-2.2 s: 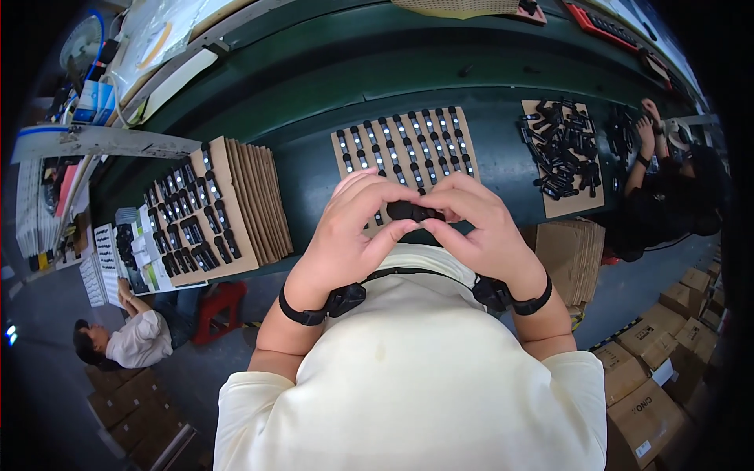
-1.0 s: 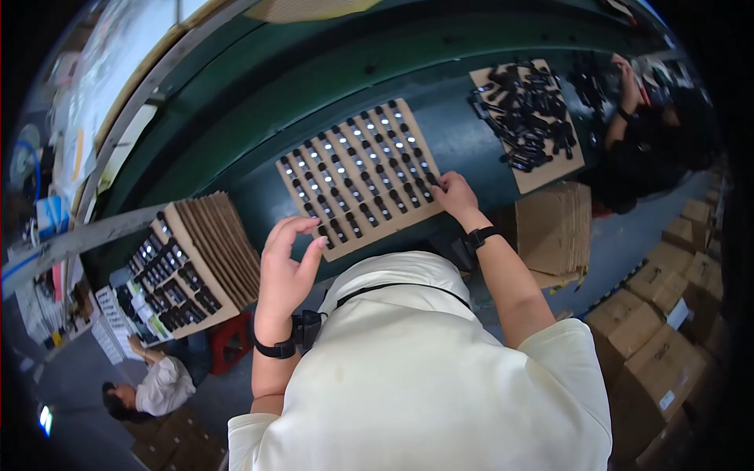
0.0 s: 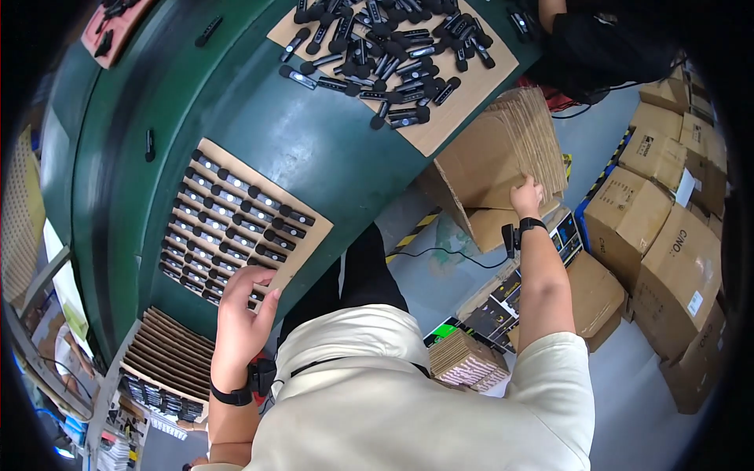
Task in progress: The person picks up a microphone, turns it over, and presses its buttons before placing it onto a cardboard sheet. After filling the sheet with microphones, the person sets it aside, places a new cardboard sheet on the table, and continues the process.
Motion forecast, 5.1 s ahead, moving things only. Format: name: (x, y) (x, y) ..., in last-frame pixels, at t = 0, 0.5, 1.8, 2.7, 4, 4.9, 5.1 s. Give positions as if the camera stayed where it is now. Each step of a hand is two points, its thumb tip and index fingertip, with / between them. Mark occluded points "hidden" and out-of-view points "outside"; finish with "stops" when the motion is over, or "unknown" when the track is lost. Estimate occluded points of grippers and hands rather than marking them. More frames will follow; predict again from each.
brown cardboard sheet: (485, 159) (479, 158) (480, 160) (571, 258) (240, 239) (243, 232) (244, 230)
left hand: (273, 294)/(269, 276) (260, 302)/(256, 286) (270, 298)/(268, 282) (287, 317)/(280, 300) (230, 280)/(221, 276) (219, 280)/(217, 274) (219, 278)/(218, 272)
right hand: (514, 188)/(526, 173) (510, 183)/(522, 171) (517, 175)/(524, 171) (643, 292)/(650, 288) (308, 182)/(299, 167) (309, 159)/(311, 143) (312, 157)/(311, 146)

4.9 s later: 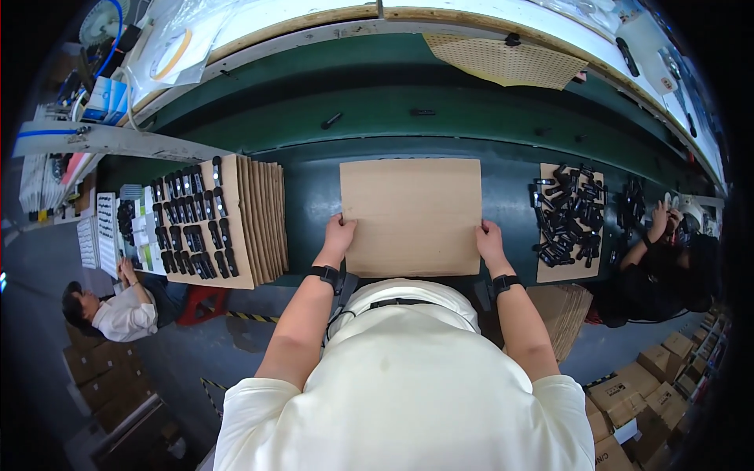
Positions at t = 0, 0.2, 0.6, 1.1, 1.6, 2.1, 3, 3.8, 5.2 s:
black microphone: (332, 120) (332, 120) (332, 120) (332, 120) (332, 120) (292, 134) (424, 192) (465, 214) (457, 290)
black microphone: (423, 112) (423, 112) (423, 112) (423, 112) (423, 112) (423, 112) (423, 112) (357, 163) (396, 277)
left hand: (353, 220)/(349, 214) (356, 219)/(351, 214) (358, 215)/(352, 211) (360, 217)/(349, 210) (337, 194)/(325, 186) (293, 139)/(281, 131) (375, 149)/(374, 146) (354, 157)/(354, 152) (380, 304)/(375, 281)
right hand: (476, 227)/(481, 220) (478, 227)/(479, 221) (480, 228)/(478, 221) (476, 228)/(478, 224) (480, 230)/(485, 222) (514, 242)/(518, 229) (416, 190)/(415, 175) (445, 211)/(446, 194) (402, 304)/(409, 284)

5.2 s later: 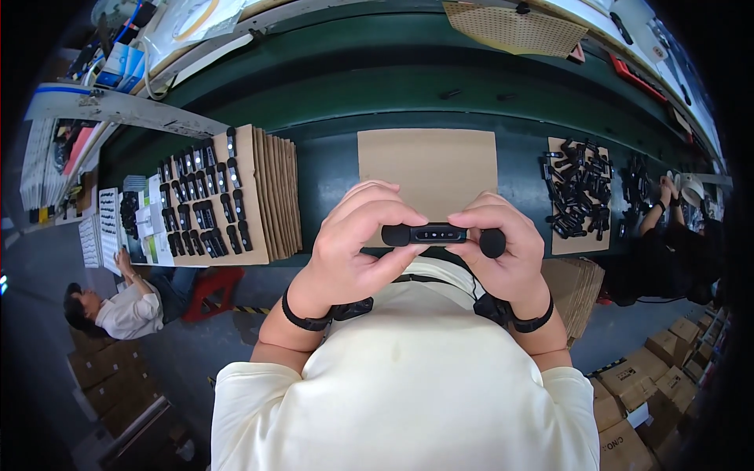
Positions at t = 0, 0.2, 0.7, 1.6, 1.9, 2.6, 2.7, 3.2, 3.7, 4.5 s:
black microphone: (490, 241) (493, 241) (493, 248) (479, 203) (470, 187) (470, 182) (469, 182) (443, 174) (443, 199) (444, 204)
black microphone: (424, 234) (425, 233) (434, 238) (364, 162) (365, 149) (367, 149) (366, 147) (367, 141) stops
left hand: (420, 247)/(416, 218) (423, 245)/(418, 215) (436, 244)/(438, 222) (361, 162)/(353, 148) (364, 145)/(360, 138) (367, 143)/(364, 135) (366, 142)/(361, 135) (430, 190)/(431, 162) (426, 217)/(433, 192) (435, 221)/(425, 188)
right hand: (443, 246)/(452, 220) (445, 245)/(453, 218) (446, 246)/(455, 221) (476, 211)/(471, 190) (475, 199)/(470, 182) (470, 199)/(476, 182) (470, 198)/(474, 182) (446, 191)/(449, 172) (449, 215)/(450, 191) (453, 222)/(454, 194)

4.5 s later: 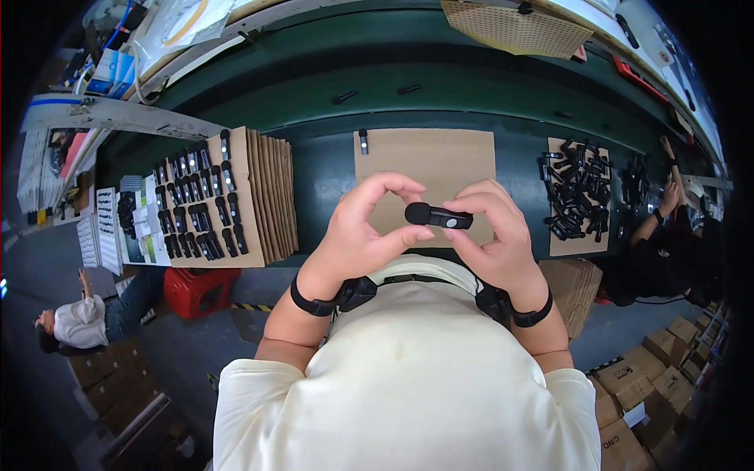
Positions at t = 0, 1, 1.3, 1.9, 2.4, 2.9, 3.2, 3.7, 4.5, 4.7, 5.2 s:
black microphone: (438, 217) (375, 142) stops
black microphone: (344, 97) (344, 97) (344, 97) (354, 91) (362, 87) (445, 140) (483, 166) (499, 188) (489, 247) (500, 285) (507, 312)
black microphone: (409, 89) (409, 89) (409, 89) (409, 89) (409, 89) (339, 93) (337, 104) (345, 108) (425, 232) (429, 254) (431, 262)
left hand: (430, 232)/(419, 197) (374, 143)/(373, 136) (374, 142)/(373, 135) (318, 112)/(309, 102) (366, 114)/(363, 108) (346, 102)/(340, 95) (334, 114)/(328, 108) (344, 118)/(335, 115) (415, 249)/(413, 216) (417, 260)/(418, 231) (418, 267)/(415, 242)
right hand: (449, 231)/(450, 203) (471, 195)/(470, 176) (469, 195)/(467, 175) (481, 200)/(479, 181) (441, 160)/(437, 137) (456, 176)/(451, 164) (482, 195)/(480, 183) (493, 210)/(492, 201) (441, 247)/(447, 217) (444, 261)/(449, 231) (444, 265)/(451, 235)

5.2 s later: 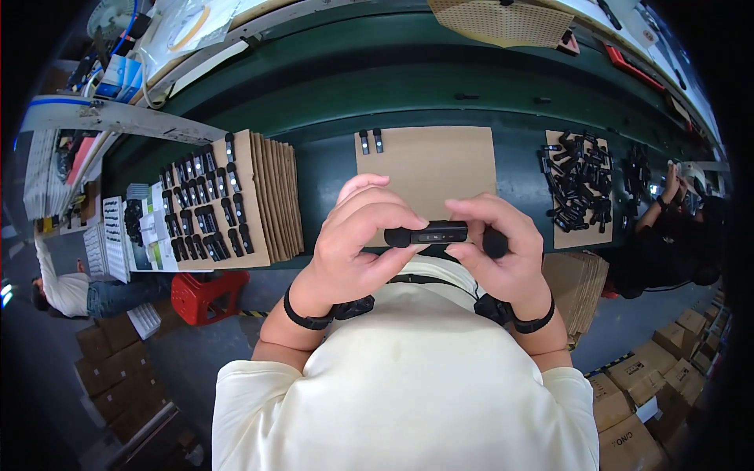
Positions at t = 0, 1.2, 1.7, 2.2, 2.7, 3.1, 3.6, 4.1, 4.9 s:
black microphone: (494, 243) (490, 177) (481, 176) (473, 168) (453, 162) (455, 186) (453, 203) (430, 192) (411, 142)
black microphone: (426, 233) (391, 145) (393, 146) (394, 138) stops
left hand: (418, 250)/(413, 223) (390, 146)/(389, 137) (392, 142)/(391, 135) (399, 135)/(397, 123) (438, 192)/(443, 163) (434, 209)/(441, 184) (434, 221)/(437, 196) (421, 210)/(427, 186) (333, 169)/(333, 167)
right hand: (444, 246)/(448, 214) (488, 196)/(484, 173) (481, 198)/(485, 185) (473, 190)/(478, 177) (457, 189)/(462, 164) (459, 208)/(462, 182) (460, 222)/(460, 195) (449, 206)/(443, 185) (413, 158)/(422, 156)

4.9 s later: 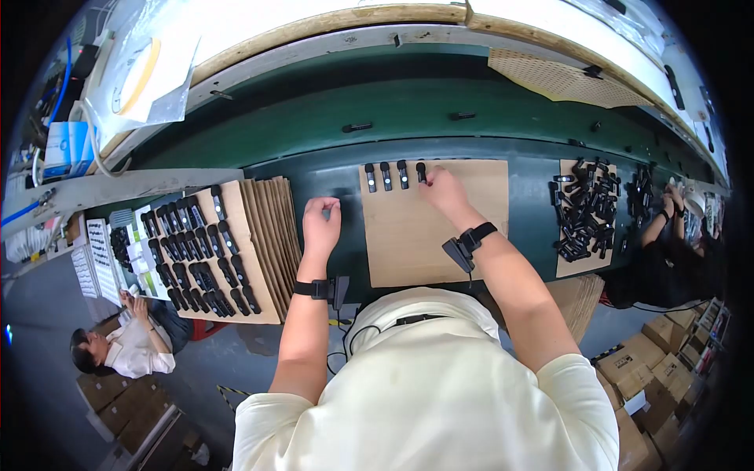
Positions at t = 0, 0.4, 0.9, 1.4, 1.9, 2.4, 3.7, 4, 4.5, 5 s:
black microphone: (357, 126) (357, 126) (333, 131) (401, 184) (485, 369) (489, 390) (447, 176) stops
left hand: (335, 204)/(334, 201) (332, 174)/(331, 172) (328, 139)/(322, 130) (378, 180)/(378, 180) (442, 311)/(439, 287) (444, 324)/(442, 306) (418, 167)/(424, 161) (417, 173)/(427, 168) (416, 185)/(417, 169) (414, 191)/(416, 165)
right hand: (420, 187)/(430, 185) (419, 184)/(430, 181) (473, 222)/(475, 215) (458, 220)/(460, 201) (454, 306)/(465, 290) (462, 320)/(472, 307) (439, 188)/(447, 184) (439, 181)/(448, 178) stops

